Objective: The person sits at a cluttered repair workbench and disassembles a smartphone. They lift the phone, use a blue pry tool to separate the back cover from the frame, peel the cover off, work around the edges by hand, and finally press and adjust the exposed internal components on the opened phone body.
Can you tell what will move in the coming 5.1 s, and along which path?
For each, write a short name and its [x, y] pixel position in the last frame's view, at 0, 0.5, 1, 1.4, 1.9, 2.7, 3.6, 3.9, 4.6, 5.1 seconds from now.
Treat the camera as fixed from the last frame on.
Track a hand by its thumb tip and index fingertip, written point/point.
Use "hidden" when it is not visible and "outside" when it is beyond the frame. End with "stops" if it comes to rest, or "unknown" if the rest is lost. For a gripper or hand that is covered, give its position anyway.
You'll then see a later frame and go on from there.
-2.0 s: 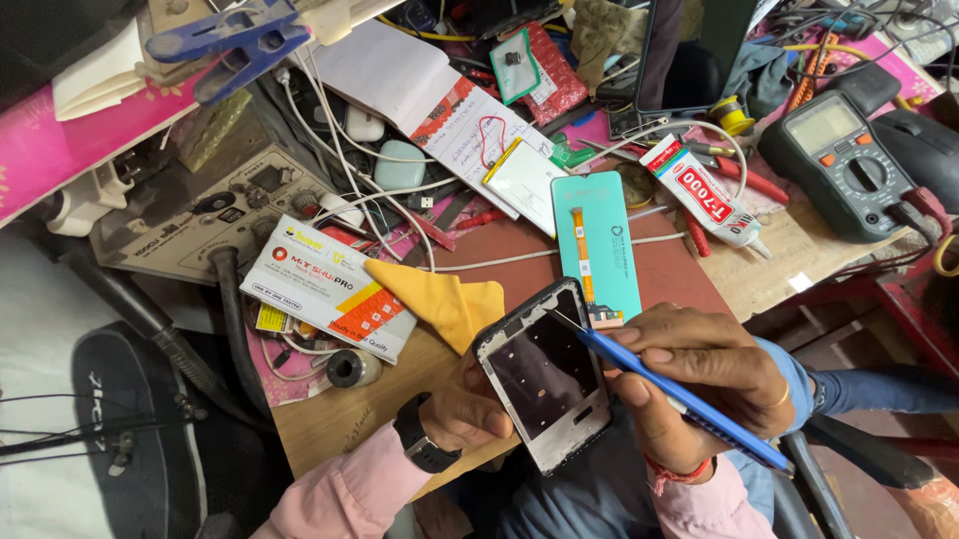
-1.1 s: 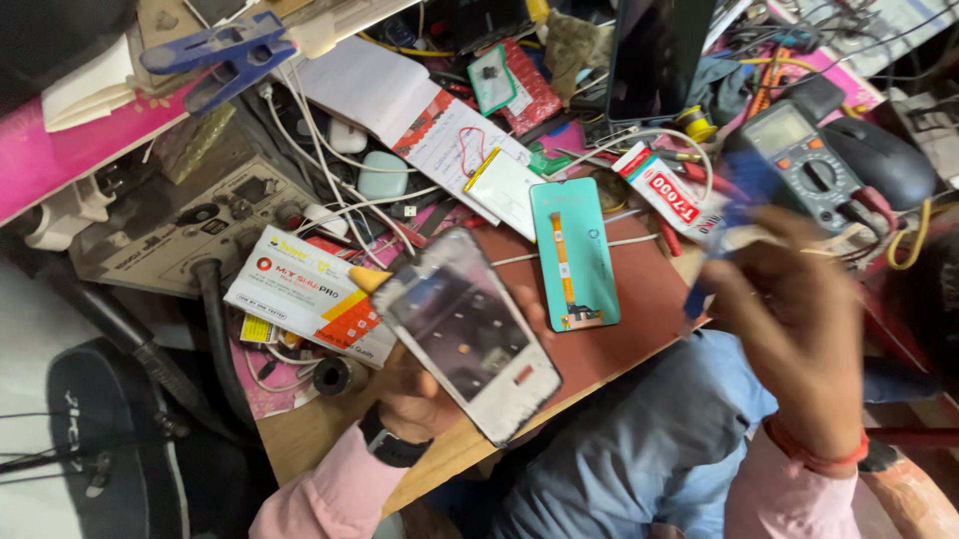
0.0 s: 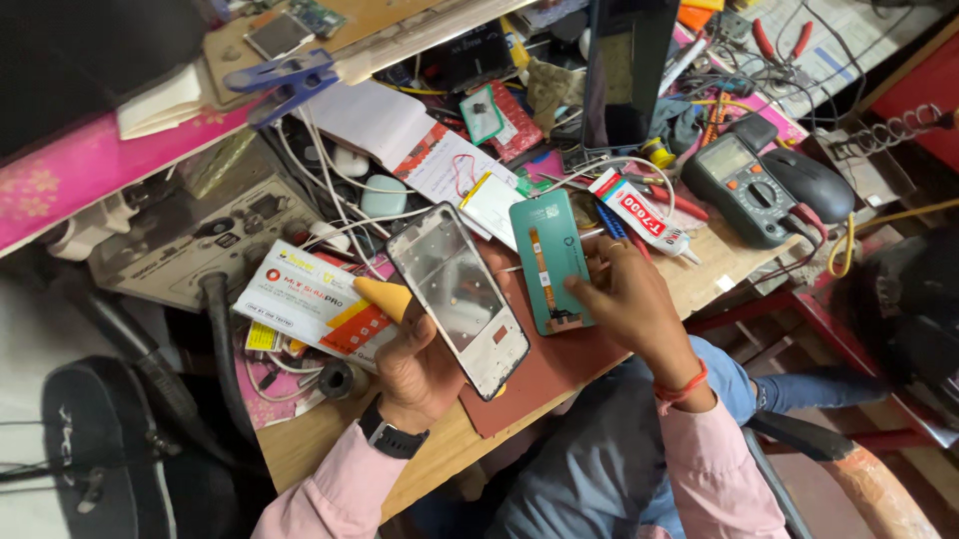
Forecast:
smartphone frame: [458, 301] [463, 285] [466, 278] [475, 271] [469, 267] [483, 279] [534, 301] [531, 304] [505, 296] [499, 288]
phone display panel with green back: [550, 262] [565, 208] [575, 204] [562, 220] [541, 269] [533, 300] [547, 294] [546, 295] [545, 282] [544, 278]
left hand: [427, 326]/[466, 249] [428, 304]/[469, 238] [435, 294]/[479, 234] [455, 284]/[479, 232] [468, 295]/[464, 236] [486, 307]/[479, 257] [546, 343]/[528, 296] [541, 343]/[526, 293] [530, 344]/[511, 290] [528, 342]/[506, 292]
right hand: [571, 287]/[580, 257] [621, 217]/[576, 196] [638, 215]/[568, 202] [592, 274]/[581, 211] [571, 328]/[565, 263] [557, 349]/[557, 263] [558, 352]/[553, 276] [555, 354]/[549, 279] [543, 348]/[545, 270] [543, 347]/[548, 262]

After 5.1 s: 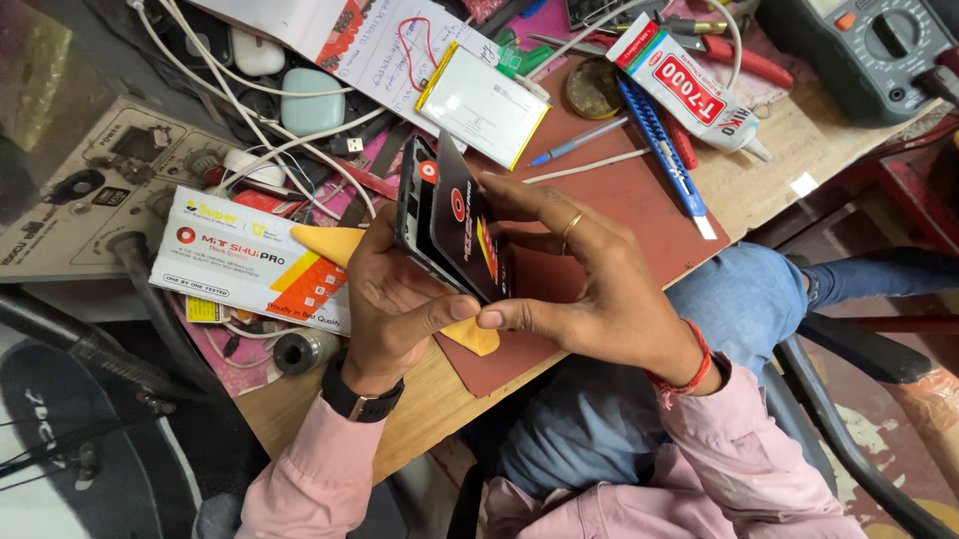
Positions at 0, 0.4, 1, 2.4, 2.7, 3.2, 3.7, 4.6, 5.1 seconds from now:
smartphone frame: [418, 217] [419, 217] [442, 218] [434, 234] [441, 234] [449, 240] [471, 282] [486, 292] [486, 304]
phone display panel with green back: [465, 219] [461, 217] [463, 213] [452, 239] [456, 239] [465, 249] [475, 288] [490, 297] [490, 308]
left hand: [469, 303]/[433, 220] [471, 303]/[435, 210] [481, 300]/[451, 216] [416, 242]/[402, 199] [422, 249]/[406, 205] [432, 261]/[420, 221] [467, 304]/[460, 257] [484, 313]/[479, 269] [487, 319]/[476, 280]
right hand: [483, 326]/[488, 173] [482, 330]/[483, 177] [480, 318]/[486, 170] [447, 297]/[499, 191] [460, 297]/[510, 194] [481, 271]/[514, 204] [504, 279]/[508, 235] [514, 284]/[519, 255] [512, 306]/[523, 257]

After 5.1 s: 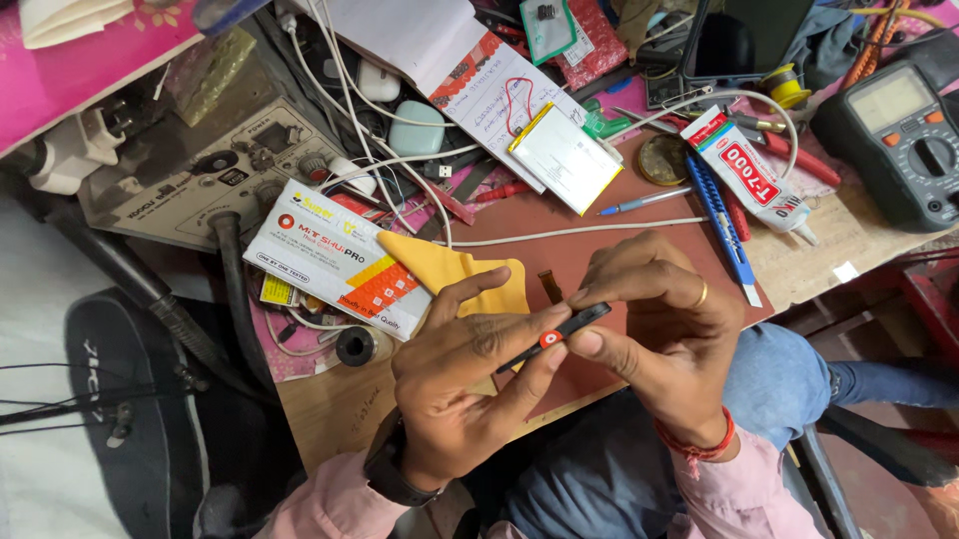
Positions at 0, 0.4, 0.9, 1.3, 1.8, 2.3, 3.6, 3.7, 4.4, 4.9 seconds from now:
smartphone frame: [556, 332] [555, 331] [524, 320] [533, 321] [521, 308] [512, 310] [522, 299] [528, 307] [643, 339] [666, 341]
phone display panel with green back: [559, 337] [556, 336] [535, 330] [549, 331] [535, 317] [526, 321] [523, 312] [526, 320] [642, 345] [668, 346]
grey-blue cloth: [827, 45] [827, 45] [827, 45] [827, 45] [827, 45] hidden [649, 270] [682, 267] stops
left hand: [555, 346]/[555, 309] [556, 344]/[554, 307] [517, 328]/[517, 301] [521, 334]/[520, 301] [520, 298]/[499, 270] [524, 295]/[509, 259] [476, 278]/[463, 245] [469, 287]/[456, 254] [593, 354]/[595, 316] [648, 354]/[663, 328]
right hand: [576, 338]/[591, 299] [619, 310]/[597, 290] [793, 218]/[813, 183] outside [880, 22]/outside outside [679, 313]/[697, 268] [596, 375]/[619, 324] [715, 358]/[712, 324] [707, 360]/[712, 328]

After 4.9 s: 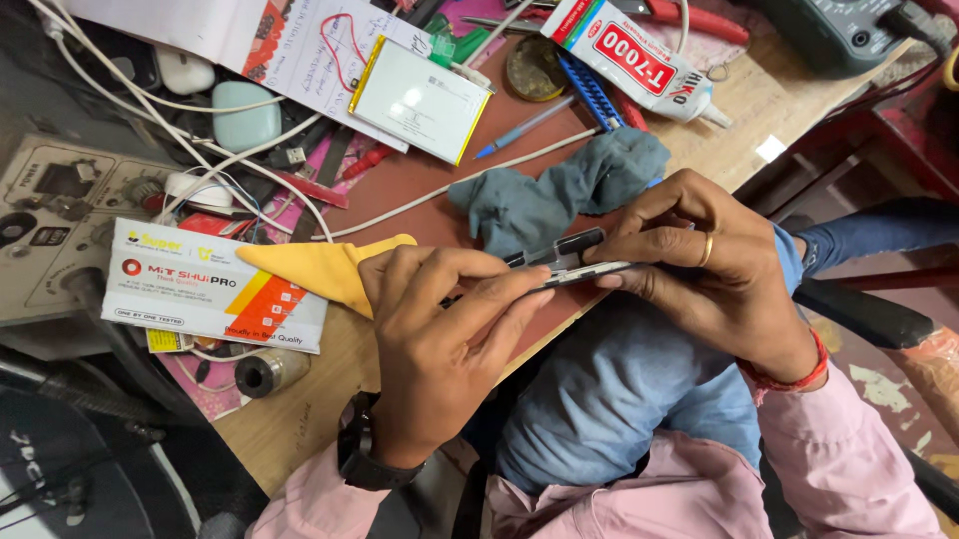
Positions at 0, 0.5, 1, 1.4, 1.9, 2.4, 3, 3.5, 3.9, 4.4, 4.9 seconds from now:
smartphone frame: [554, 279] [558, 343] [533, 329] [538, 329] [532, 324] [532, 337] [540, 326] [552, 321] [541, 316] [532, 306] [514, 304]
phone display panel with green back: [557, 283] [561, 352] [535, 336] [540, 334] [534, 331] [534, 342] [542, 334] [552, 330] [542, 324] [533, 313] [515, 310]
grey-blue cloth: [557, 192] [557, 192] [557, 192] [557, 192] [557, 192] [557, 192] [544, 199] [761, 241] [620, 285] [600, 291] [581, 295]
left hand: [538, 297]/[539, 269] [522, 370]/[496, 328] [518, 353]/[495, 321] [524, 345]/[504, 320] [531, 339]/[506, 314] [543, 345]/[524, 318] [563, 328]/[546, 311] [569, 320]/[556, 306] [581, 319]/[564, 287] [585, 305]/[564, 272] [584, 303]/[558, 278]
right hand: [607, 284]/[601, 251] [560, 379]/[584, 300] [546, 343]/[558, 285] [548, 341]/[555, 289] [552, 348]/[556, 293] [579, 340]/[574, 274] [649, 174]/[623, 146] [768, 199]/[762, 210] [692, 287]/[659, 275] [685, 304]/[645, 276] [592, 326]/[567, 288]

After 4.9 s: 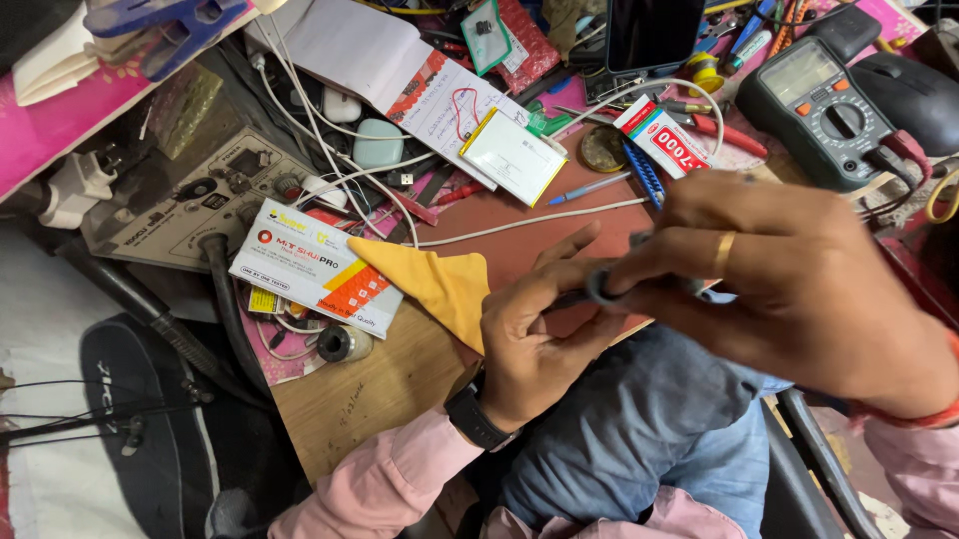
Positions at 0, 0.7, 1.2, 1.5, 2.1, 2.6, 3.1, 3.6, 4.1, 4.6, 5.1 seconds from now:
smartphone frame: [572, 299] [630, 311] [626, 315] [607, 316] [630, 308] [626, 305] [618, 307] [627, 308] [624, 310] [622, 307] [611, 297]
phone display panel with green back: [572, 304] [630, 317] [626, 321] [607, 322] [631, 314] [627, 311] [619, 313] [628, 315] [625, 316] [623, 311] [611, 303]
grey-blue cloth: [637, 273] [824, 178] [707, 288] [712, 290] [642, 164] [624, 183] stops
left hand: [624, 308]/[610, 282] [644, 324]/[647, 295] [643, 323]/[645, 294] [641, 320]/[639, 292] [643, 316]/[648, 285] [638, 313]/[639, 287] [631, 317]/[634, 287] [630, 319]/[642, 288] [627, 321]/[638, 290] [625, 317]/[638, 286] [582, 315]/[592, 279]
right hand: [636, 305]/[627, 268] [958, 153]/[900, 130] [719, 305]/[721, 279] [689, 314]/[663, 289] [613, 169]/[615, 131] [678, 323]/[692, 268] [662, 309]/[686, 278] [670, 313]/[694, 280] [670, 313]/[692, 283] [669, 318]/[687, 278] [661, 318]/[676, 283]

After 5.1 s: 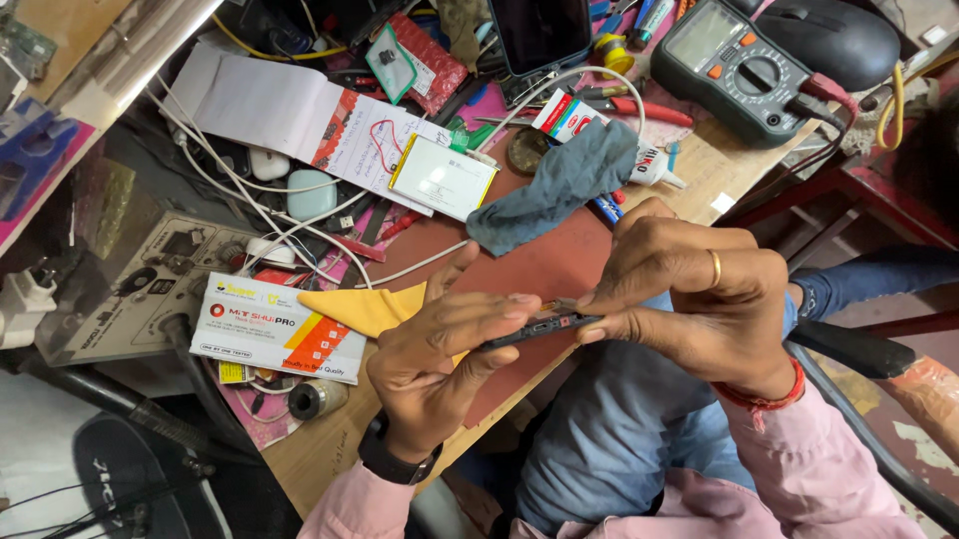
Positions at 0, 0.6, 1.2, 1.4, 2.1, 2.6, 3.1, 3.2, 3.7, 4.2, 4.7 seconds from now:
smartphone frame: [539, 328] [542, 327] [520, 296] [506, 312] [519, 324] [530, 326] [551, 314] stops
phone display panel with green back: [541, 334] [543, 333] [521, 302] [506, 316] [520, 329] [531, 330] [552, 319] stops
left hand: [516, 351]/[518, 313] [513, 357]/[517, 315] [449, 333]/[431, 291] [495, 343]/[479, 304] [533, 331]/[520, 312] [533, 336]/[522, 317] [528, 340]/[518, 315] [528, 339]/[518, 315] [526, 337]/[517, 316] [502, 344]/[494, 321] [506, 344]/[498, 326]
right hand: [592, 339]/[599, 302] [583, 337]/[595, 288] [571, 302]/[560, 279] [561, 309]/[543, 286] [553, 322]/[545, 292] [562, 327]/[560, 292] [590, 311]/[597, 286] [591, 312]/[598, 287] [607, 300]/[615, 277] [611, 294]/[620, 266] [613, 297]/[624, 272]

